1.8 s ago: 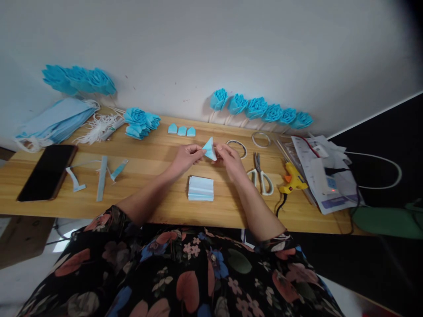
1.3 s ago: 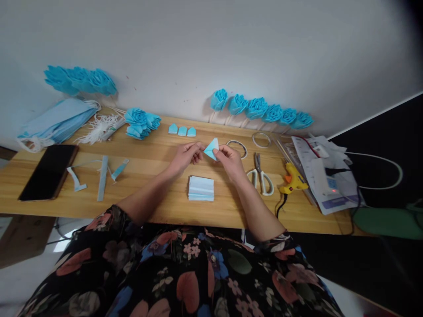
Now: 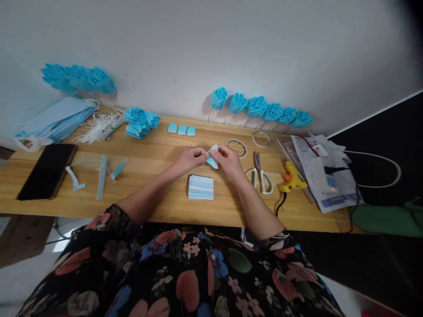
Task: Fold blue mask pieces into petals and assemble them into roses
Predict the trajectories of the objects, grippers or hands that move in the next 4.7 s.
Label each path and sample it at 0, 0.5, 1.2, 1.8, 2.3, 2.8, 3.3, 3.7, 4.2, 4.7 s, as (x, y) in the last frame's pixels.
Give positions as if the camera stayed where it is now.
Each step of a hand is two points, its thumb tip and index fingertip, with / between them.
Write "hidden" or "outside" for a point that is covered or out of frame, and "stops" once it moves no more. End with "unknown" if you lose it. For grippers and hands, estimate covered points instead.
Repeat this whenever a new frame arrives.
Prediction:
folded blue mask piece: (212, 156) (209, 151) (205, 147) (207, 146) (209, 147) (207, 147) (209, 155) (208, 156) stops
left hand: (211, 155)/(203, 162) (208, 150)/(200, 157) (206, 146)/(199, 153) (208, 148)/(201, 156) (210, 150)/(203, 156) (208, 152)/(202, 156) (212, 158)/(202, 161) (210, 154)/(203, 159) stops
right hand: (210, 150)/(212, 156) (209, 151)/(212, 158) (209, 155)/(206, 146) (209, 153)/(210, 153) (209, 153)/(210, 140) (207, 154)/(207, 144) (209, 153)/(210, 154) (211, 152)/(207, 152) (211, 152)/(204, 153) (211, 152)/(206, 147)

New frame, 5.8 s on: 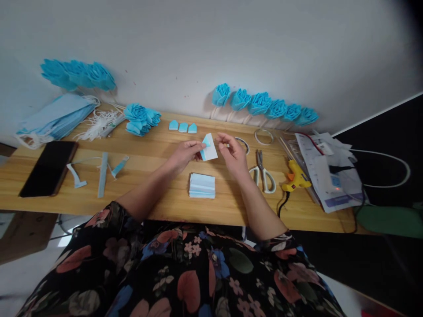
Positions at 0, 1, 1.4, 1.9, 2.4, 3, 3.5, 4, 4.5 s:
right hand: (219, 144)/(216, 136) (211, 150)/(212, 151) (211, 150)/(213, 150) (211, 149)/(213, 140) (214, 146)/(215, 151) (214, 147)/(215, 151) (212, 148)/(213, 152) (212, 152)/(207, 148) (211, 151)/(211, 152)

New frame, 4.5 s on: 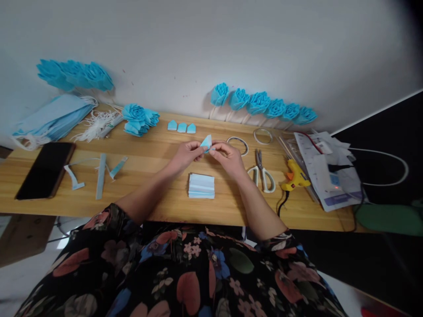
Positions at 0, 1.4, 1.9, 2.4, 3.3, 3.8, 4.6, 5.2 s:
folded blue mask piece: (206, 144) (210, 152) stops
right hand: (210, 151)/(210, 152) (209, 152)/(210, 150) (211, 150)/(207, 151) (213, 150)/(205, 151) (218, 142)/(211, 144) (211, 149)/(209, 141) (210, 151)/(208, 144) (213, 150)/(205, 148)

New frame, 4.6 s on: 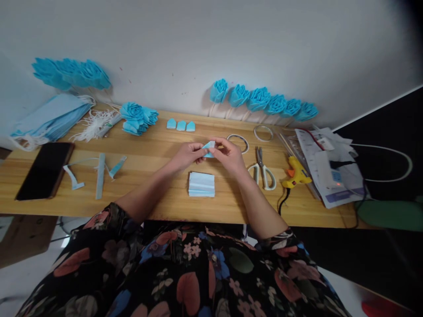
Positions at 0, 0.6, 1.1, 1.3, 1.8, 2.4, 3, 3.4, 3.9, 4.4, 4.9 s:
left hand: (211, 150)/(205, 156) (209, 148)/(205, 153) (208, 146)/(204, 151) (211, 150)/(205, 155) (211, 150)/(205, 156) (211, 147)/(207, 153) (208, 146)/(205, 150) (208, 146)/(204, 151) (206, 146)/(204, 151) (203, 143)/(204, 153) (207, 145)/(203, 150)
right hand: (210, 149)/(208, 142) (213, 147)/(205, 146) (218, 142)/(210, 137) (211, 148)/(208, 140) (212, 148)/(205, 147) (215, 148)/(204, 146) (216, 142)/(211, 147) (210, 147)/(213, 152) (213, 144)/(212, 152) (210, 147)/(213, 154) (210, 148)/(214, 154)

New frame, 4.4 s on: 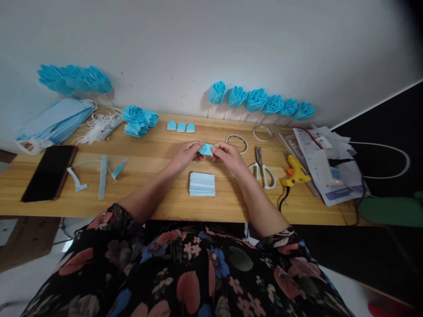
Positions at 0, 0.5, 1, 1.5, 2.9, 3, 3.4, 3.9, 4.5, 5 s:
right hand: (210, 147)/(212, 154) (209, 148)/(213, 155) (211, 147)/(215, 154) (210, 148)/(214, 154) (212, 146)/(212, 154) (213, 145)/(212, 154) (212, 148)/(214, 153) (211, 149)/(214, 153) (236, 134)/(232, 139) (271, 157)/(268, 160)

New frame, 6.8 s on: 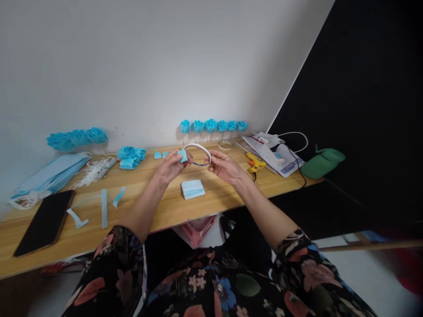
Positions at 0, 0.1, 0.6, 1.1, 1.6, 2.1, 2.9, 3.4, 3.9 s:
folded blue mask piece: (182, 156) (183, 157) (192, 163) (187, 159) (199, 164) (204, 169) (203, 167) (199, 165) (194, 160)
thin white tape roll: (198, 155) (197, 158) (198, 160) (198, 156) (203, 150) (206, 155) (203, 156) (200, 154) (196, 151)
white-handled scissors: (229, 165) (229, 165) (229, 165) (229, 165) (229, 165) (229, 165) (229, 165) (231, 166) (228, 156)
left hand: (184, 155)/(183, 158) (186, 157)/(182, 160) (194, 163)/(189, 166) (187, 157)/(183, 164) (200, 165)/(200, 166) (205, 169)/(205, 171) (203, 167)/(204, 169) (200, 166)/(200, 168) (195, 160)/(194, 163)
right hand: (209, 159)/(206, 153) (209, 159)/(205, 155) (207, 161)/(205, 160) (208, 154)/(204, 153) (214, 148)/(209, 139) (216, 156)/(211, 157) (221, 153)/(213, 150) (230, 168)/(235, 166) (229, 162)/(225, 154)

